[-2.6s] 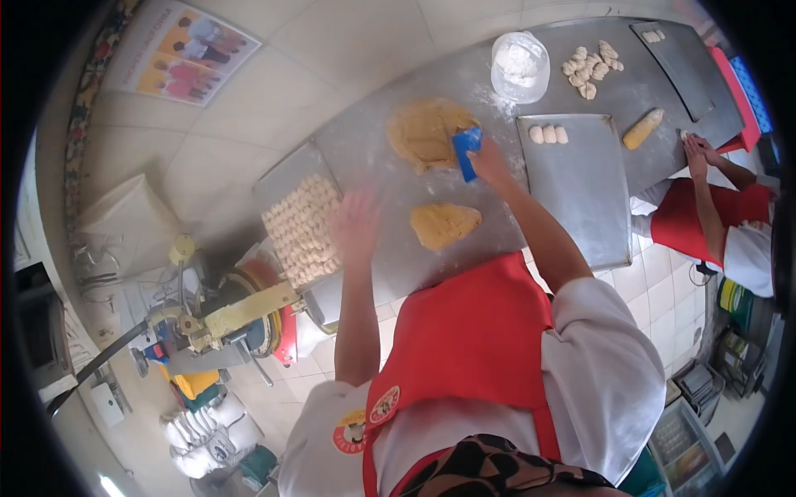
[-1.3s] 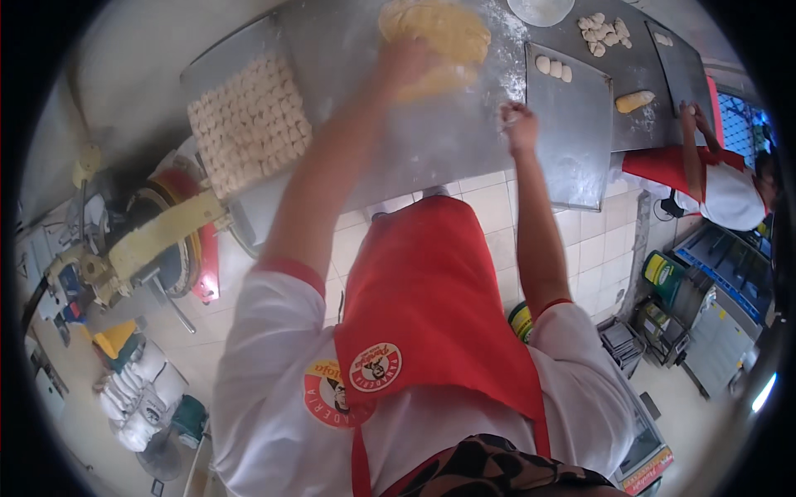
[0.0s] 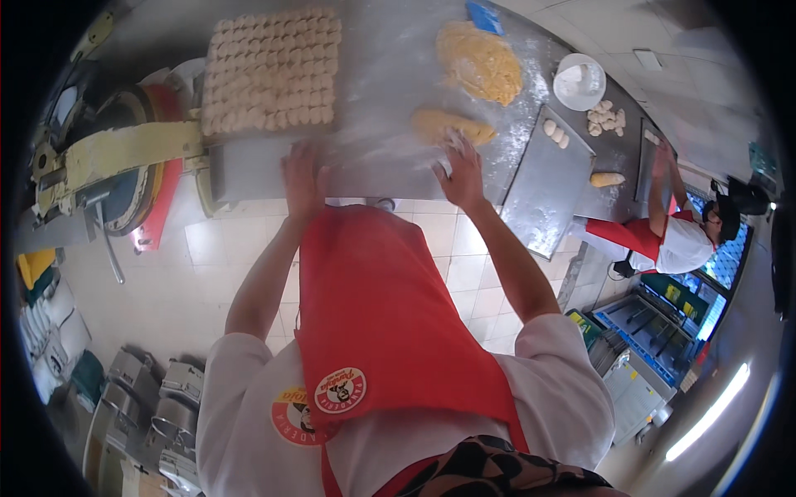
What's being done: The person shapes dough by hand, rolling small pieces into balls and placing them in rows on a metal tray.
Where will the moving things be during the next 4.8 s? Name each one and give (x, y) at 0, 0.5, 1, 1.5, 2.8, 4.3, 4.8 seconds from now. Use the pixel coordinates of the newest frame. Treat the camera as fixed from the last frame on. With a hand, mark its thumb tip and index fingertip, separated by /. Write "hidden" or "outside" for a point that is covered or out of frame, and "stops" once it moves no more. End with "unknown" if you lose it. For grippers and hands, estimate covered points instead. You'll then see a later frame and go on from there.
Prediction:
yellow dough portion: (453, 127) (450, 145) (432, 160) (415, 156) (404, 144) (410, 144) (396, 128)
left hand: (329, 169)/(315, 147) (432, 161)/(452, 129) (411, 174)/(425, 141) (398, 166)/(408, 141) (383, 154)/(388, 122) (388, 151)/(378, 125) (427, 144)/(428, 118)
right hand: (449, 159)/(450, 139) (450, 162)/(466, 132) (444, 181)/(449, 156) (431, 172)/(436, 147) (406, 163)/(402, 137) (431, 165)/(445, 139) (441, 140)/(451, 117)

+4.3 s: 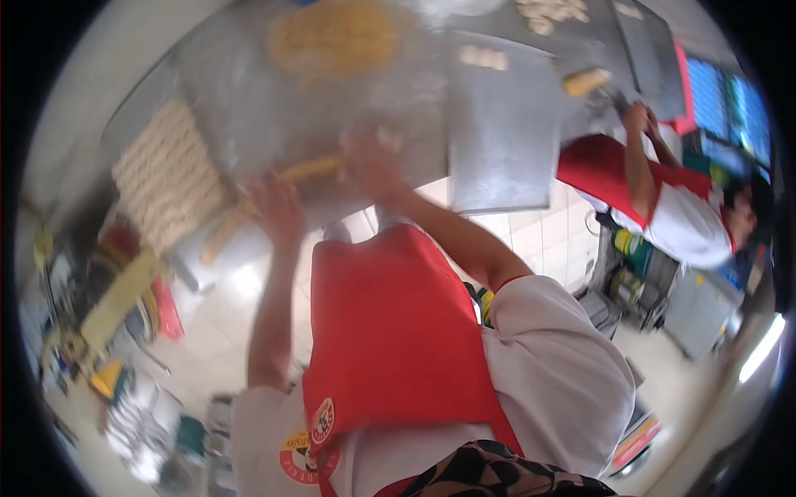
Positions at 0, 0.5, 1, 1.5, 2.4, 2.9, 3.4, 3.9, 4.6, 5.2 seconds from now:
yellow dough portion: (305, 170) (273, 170) (266, 187) (262, 192) (243, 211) (255, 195) stops
small white dough ball: hidden hidden hidden hidden hidden (217, 181) (311, 167) (359, 142) (361, 142) (356, 150)
left hand: (293, 186)/(269, 169) (331, 152)/(318, 126) (252, 213)/(234, 193) (352, 162)/(345, 140) (309, 137)/(300, 128) (221, 181)/(215, 177) (309, 168)/(310, 157) (351, 145)/(351, 141) (353, 146)/(352, 135) (353, 152)/(353, 141)
right hand: (341, 174)/(344, 138) (337, 145)/(336, 113) (311, 178)/(303, 154) (358, 155)/(365, 127) (364, 96)/(361, 95) (368, 152)/(365, 147) (314, 173)/(318, 161) (366, 145)/(365, 138) stops

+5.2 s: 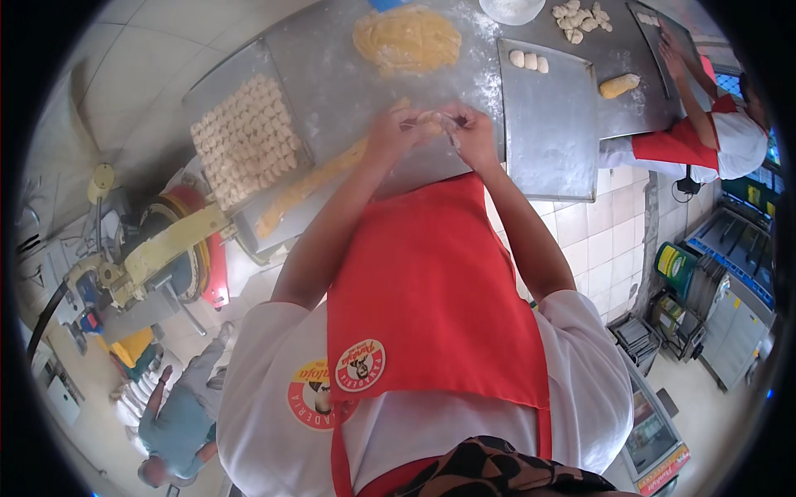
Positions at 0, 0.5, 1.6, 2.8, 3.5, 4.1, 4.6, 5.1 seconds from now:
small white dough ball: (429, 123) (452, 132) (463, 132) (451, 150) (447, 137) (462, 131) (562, 69) (562, 69)
left hand: (427, 124)/(426, 116) (441, 127)/(439, 119) (452, 136)/(452, 131) (427, 140)/(429, 143) (440, 141)/(439, 134) (454, 132)/(452, 126) (443, 133)/(441, 133) (441, 131)/(440, 134)
right hand: (435, 120)/(437, 111) (452, 129)/(451, 124) (460, 131)/(462, 125) (461, 145)/(466, 136) (449, 148)/(455, 134) (461, 140)/(470, 130) (551, 72)/(566, 72) (551, 73)/(561, 71)

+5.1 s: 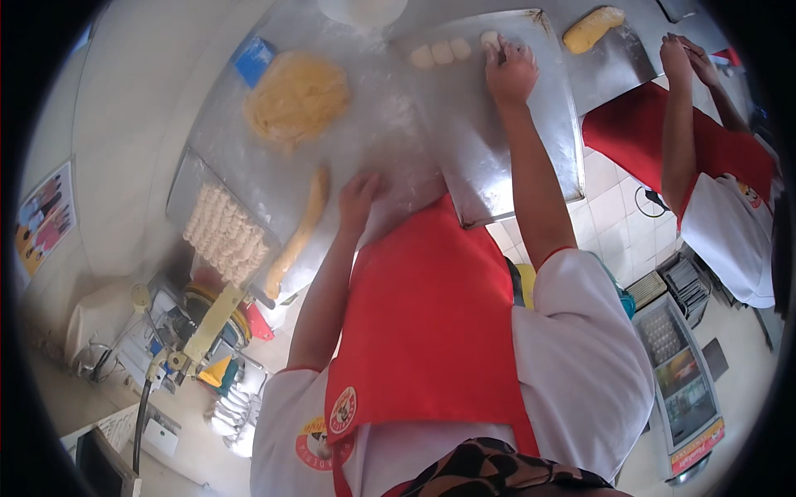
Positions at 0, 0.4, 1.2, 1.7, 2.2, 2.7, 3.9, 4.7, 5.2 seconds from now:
small white dough ball: hidden hidden hidden hidden (265, 271) (286, 274) (302, 267) (354, 209) (360, 195)
left hand: (375, 178)/(379, 176) (348, 189)/(330, 185) (316, 205)/(303, 203) (271, 245)/(261, 244) (289, 225)/(291, 216) (293, 219)/(304, 211) (328, 213)/(327, 198) (376, 181)/(370, 172) (376, 172)/(369, 164)
right hand: (484, 48)/(498, 38) (450, 56)/(454, 43) (315, 186)/(311, 176) (363, 184)/(365, 177) (287, 240)/(291, 229) (302, 245)/(293, 225) (325, 218)/(327, 206) (371, 184)/(375, 174) (387, 180)/(380, 168)

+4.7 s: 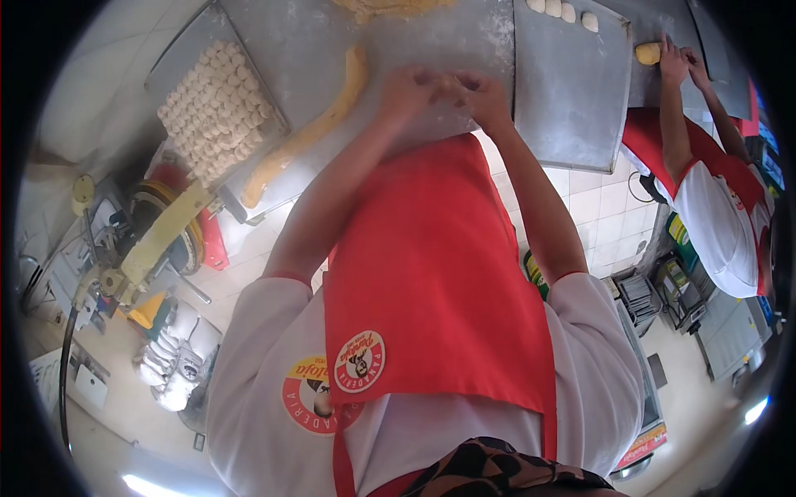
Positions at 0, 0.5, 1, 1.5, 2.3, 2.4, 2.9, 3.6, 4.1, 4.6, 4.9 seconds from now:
small white dough ball: (446, 88) (446, 80) (451, 80) (439, 71) (445, 90) (444, 90) (573, 52) (600, 26) stops
left hand: (442, 84)/(434, 75) (440, 77)/(434, 68) (438, 81)/(445, 74) (438, 85)/(428, 69) (428, 95)/(425, 77) (432, 91)/(428, 71) (526, 58)/(529, 35) (567, 42)/(575, 16) (370, 71)/(356, 65) (381, 80)/(371, 73) (292, 97)/(269, 100)
right hand: (447, 81)/(448, 75) (449, 89)/(446, 75) (456, 79)/(455, 65) (430, 49)/(437, 37) (446, 96)/(449, 77) (443, 98)/(450, 79) (563, 54)/(566, 49) (606, 35)/(610, 34) (422, 57)/(423, 57) (384, 62)/(382, 53) (407, 24)/(400, 25)

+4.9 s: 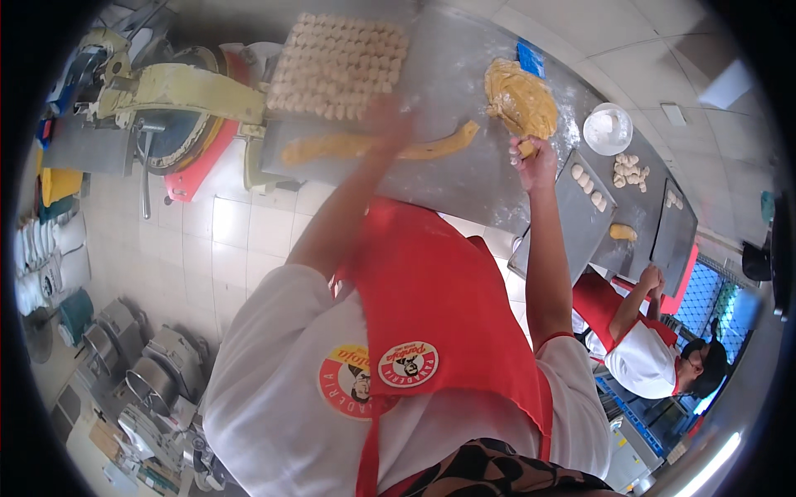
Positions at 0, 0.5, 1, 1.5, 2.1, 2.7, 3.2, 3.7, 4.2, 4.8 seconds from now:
small white dough ball: hidden (472, 151) (496, 153) (513, 166) (511, 180) (494, 196) (498, 190) (503, 187) (496, 180) (499, 196)
left hand: (427, 117)/(412, 103) (464, 140)/(463, 136) (489, 142)/(494, 147) (508, 160)/(508, 156) (511, 171)/(507, 167) (489, 190)/(491, 181) (493, 188)/(496, 181) (497, 190)/(497, 184) (486, 192)/(490, 175) (483, 192)/(491, 179)
right hand: (533, 145)/(527, 142) (477, 151)/(477, 147) (518, 160)/(521, 151) (521, 167)/(519, 156) (520, 173)/(517, 168) (495, 200)/(501, 190) (497, 197)/(502, 191) (502, 188)/(507, 184) (503, 162)/(517, 155) (495, 202)/(505, 188)

